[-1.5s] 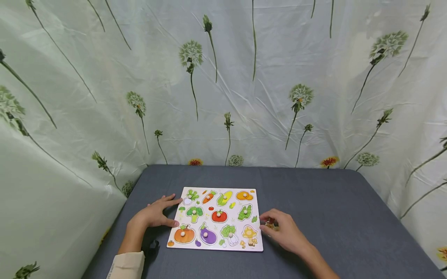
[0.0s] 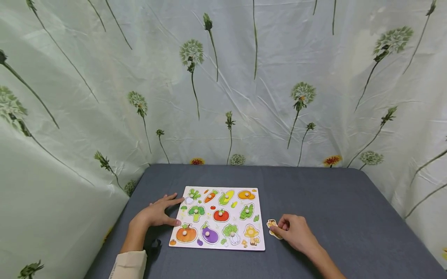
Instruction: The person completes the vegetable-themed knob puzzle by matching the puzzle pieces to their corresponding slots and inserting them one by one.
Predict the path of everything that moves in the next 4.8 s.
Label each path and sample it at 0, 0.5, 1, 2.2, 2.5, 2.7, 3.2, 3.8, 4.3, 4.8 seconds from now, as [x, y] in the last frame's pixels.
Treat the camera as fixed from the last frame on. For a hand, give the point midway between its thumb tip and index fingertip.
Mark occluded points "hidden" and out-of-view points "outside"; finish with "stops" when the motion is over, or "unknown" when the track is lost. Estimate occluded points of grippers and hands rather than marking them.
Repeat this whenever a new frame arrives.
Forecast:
yellow mushroom puzzle piece: [275, 229] [274, 224] [272, 221] [256, 226] [252, 229] [250, 231] stops
right hand: [274, 232] [272, 226] [270, 224] [253, 227] [249, 231] [247, 233] [245, 236] [248, 237] stops

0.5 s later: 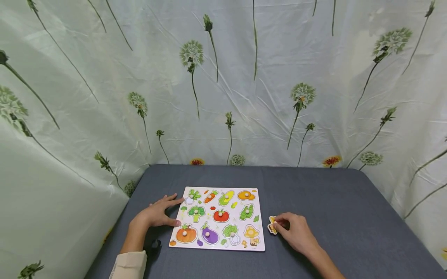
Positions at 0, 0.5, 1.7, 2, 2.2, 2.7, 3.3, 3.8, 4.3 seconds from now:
yellow mushroom puzzle piece: [274, 225] [272, 222] [256, 226] [252, 229] [250, 231] stops
right hand: [272, 226] [270, 224] [253, 228] [249, 231] [247, 233] [245, 237] [248, 237] stops

